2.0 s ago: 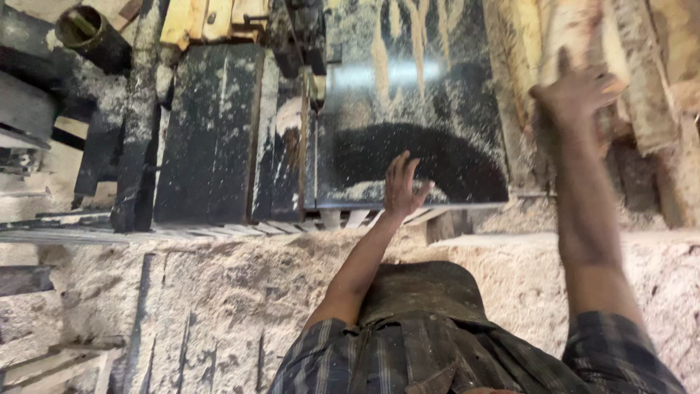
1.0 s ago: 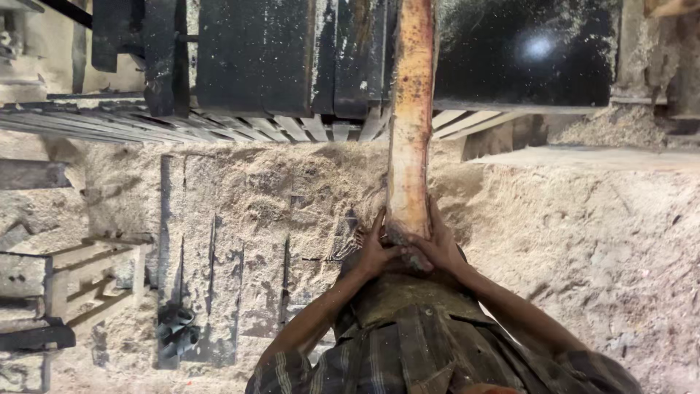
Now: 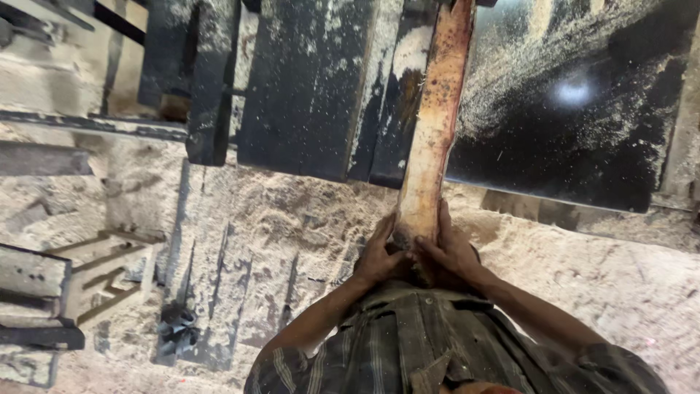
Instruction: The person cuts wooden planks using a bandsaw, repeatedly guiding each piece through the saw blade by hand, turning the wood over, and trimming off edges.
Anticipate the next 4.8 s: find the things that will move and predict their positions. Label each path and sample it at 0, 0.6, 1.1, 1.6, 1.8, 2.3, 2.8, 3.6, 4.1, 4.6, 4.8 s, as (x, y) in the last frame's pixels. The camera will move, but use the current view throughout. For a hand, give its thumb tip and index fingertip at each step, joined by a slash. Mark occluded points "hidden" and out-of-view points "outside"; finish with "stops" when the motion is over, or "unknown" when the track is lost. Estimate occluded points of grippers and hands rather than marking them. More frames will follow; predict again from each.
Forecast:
reddish plank with dark bark end: (435, 126) (432, 73) (437, 31) (452, 9) (428, 15) (563, 21) stops
pale yellow plank: hidden hidden hidden hidden hidden outside outside (415, 113) (437, 27) outside outside
left hand: (414, 255)/(393, 211) (412, 186)/(400, 138) (422, 117)/(408, 74) (429, 57)/(419, 28) (418, 93)/(394, 50) (410, 126)/(384, 89) (420, 118)/(398, 84) (398, 173)/(387, 153) (400, 166)/(393, 141) (414, 133)/(402, 109) (422, 115)/(408, 91)
right hand: (420, 240)/(446, 198) (426, 185)/(449, 133) (438, 106)/(462, 59) (465, 34)/(494, 4) (467, 62)/(501, 29) outside (573, 88)/(622, 49) (399, 186)/(427, 163) (408, 170)/(432, 148) (421, 140)/(441, 118) (429, 122)/(448, 99)

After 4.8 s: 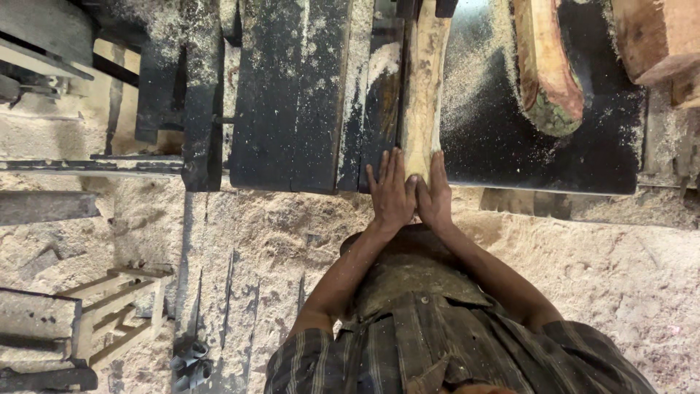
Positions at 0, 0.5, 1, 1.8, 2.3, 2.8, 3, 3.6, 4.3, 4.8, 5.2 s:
reddish plank with dark bark end: (545, 57) (545, 57) (545, 57) (445, 137) (396, 183) (402, 156) (400, 137) (404, 127) (416, 86) (412, 32) (432, 34)
pale yellow plank: (424, 88) (424, 59) (419, 18) (576, 71) (576, 71) (576, 71) (576, 71) (576, 71) (576, 71) (576, 71) (536, 116)
left hand: (413, 175)/(397, 151) (416, 125)/(399, 103) (407, 49)/(391, 39) (416, 241)/(397, 216) (391, 308)/(389, 284) (394, 280)/(394, 257) (395, 258)/(393, 238) (409, 262)/(384, 222) (415, 206)/(393, 163) (416, 124)/(389, 77) (419, 216)/(392, 175)
right hand: (420, 178)/(437, 155) (425, 127)/(440, 106) (425, 52)/(434, 33) (420, 185)/(453, 170) (375, 252)/(413, 212) (382, 220)/(417, 183) (383, 201)/(416, 163) (394, 218)/(420, 181) (403, 170)/(422, 133) (419, 82)/(438, 54) (503, 125)/(543, 103)

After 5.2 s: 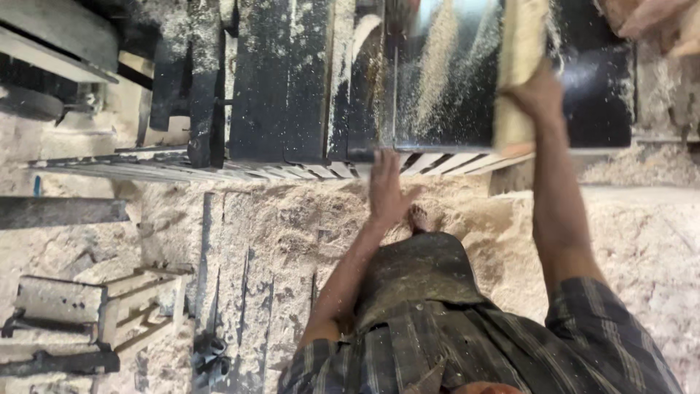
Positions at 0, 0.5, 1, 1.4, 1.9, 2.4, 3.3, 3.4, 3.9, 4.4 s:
reddish plank with dark bark end: (417, 4) outside outside outside outside outside outside outside outside outside
pale yellow plank: (520, 68) (395, 168) (392, 113) (388, 82) (394, 85) (401, 59) (577, 35) stops
left hand: (423, 189)/(393, 153) (408, 265)/(406, 242) (394, 218)/(393, 198) (366, 161)/(361, 163) (387, 189)/(380, 171) (393, 140)/(386, 124) (381, 140)/(372, 124) (374, 126)/(367, 110) outside outside
right hand: (500, 95)/(538, 68) (381, 226)/(421, 176) (381, 179)/(416, 127) (372, 130)/(409, 83) (385, 169)/(413, 142) (389, 119)/(419, 92) (511, 48)/(537, 19) (512, 55)/(536, 27) (528, 82)/(548, 53) (520, 61)/(537, 27)

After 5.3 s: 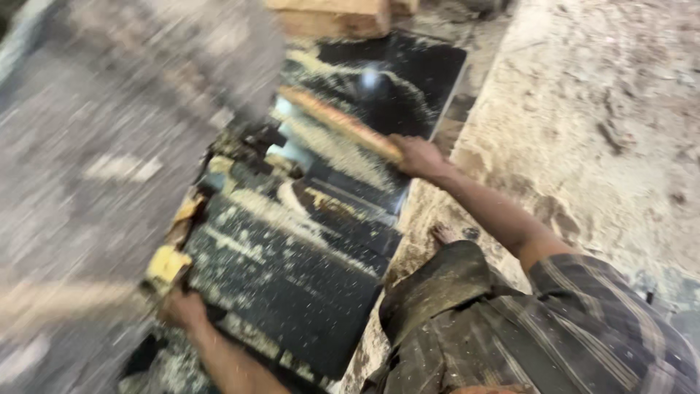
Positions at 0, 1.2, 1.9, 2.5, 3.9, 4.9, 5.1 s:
reddish plank with dark bark end: (341, 124) (357, 244) (323, 195) (328, 189) hidden hidden hidden
pale yellow plank: (368, 77) (368, 77) (368, 77) (368, 77) (397, 75) (403, 130) (403, 138)
left hand: (176, 289)/(165, 282) (462, 279)/(446, 266) (406, 233)/(398, 226) (432, 240)/(391, 241) (268, 307)/(254, 296) (342, 273)/(337, 268) (455, 205)/(428, 203)
right hand: (397, 160)/(387, 136) (393, 263)/(377, 225) (342, 205)/(338, 181) (407, 237)/(393, 209) (388, 75)/(386, 60) (390, 137)/(387, 89) (404, 158)/(395, 107)

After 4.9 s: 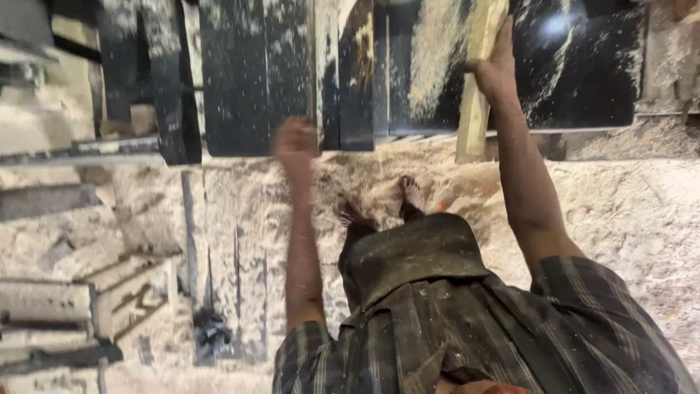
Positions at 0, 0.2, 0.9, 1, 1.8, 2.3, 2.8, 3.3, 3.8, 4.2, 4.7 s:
pale yellow plank: (479, 77) (472, 84) (399, 81) (397, 72) (393, 42) outside (388, 3) hidden hidden hidden hidden
wide reddish-brown wood block: outside outside outside outside outside outside outside outside (502, 93) (449, 165) (431, 71)
left hand: (310, 132)/(310, 125) (443, 177)/(425, 155) (409, 194)/(399, 174) (407, 183)/(395, 163) (392, 153)/(385, 135) (392, 81)/(388, 62) (390, 98)/(368, 70) (401, 104)/(372, 72) (458, 153)/(435, 132) (423, 245)/(406, 215) (415, 179)/(392, 139)
right hand: (464, 69)/(514, 23) (452, 100)/(499, 48) (372, 132)/(411, 79) (371, 121)/(409, 69) (392, 132)/(408, 106) (391, 55)/(410, 29) outside outside (472, 159)/(516, 117) (437, 241)/(471, 199) (428, 145)/(457, 111)

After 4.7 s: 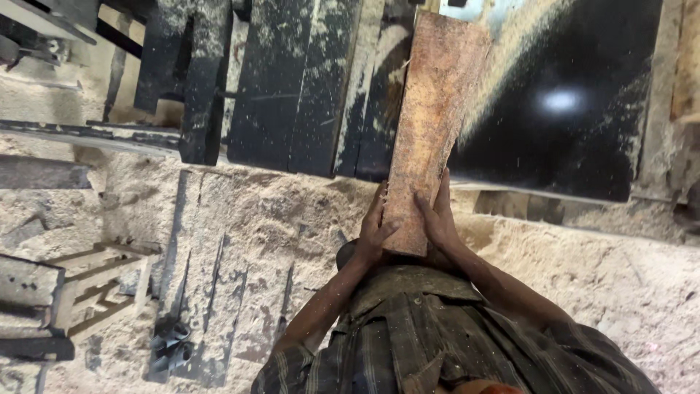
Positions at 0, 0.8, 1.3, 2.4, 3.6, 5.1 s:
wide reddish-brown wood block: (430, 131) (431, 29) (430, 18) (461, 6) hidden (614, 58)
narrow curved tan plank: hidden hidden hidden hidden (451, 160) (419, 45)
left hand: (399, 225)/(385, 183) (383, 101)/(384, 88) (377, 62)/(385, 58) (377, 66)/(362, 52) (423, 271)/(408, 225) (402, 107)/(394, 90)
right hand: (417, 195)/(447, 169) (425, 91)/(446, 77) (442, 75)/(443, 67) (480, 43)/(491, 31) (410, 264)/(456, 219) (409, 120)/(437, 54)

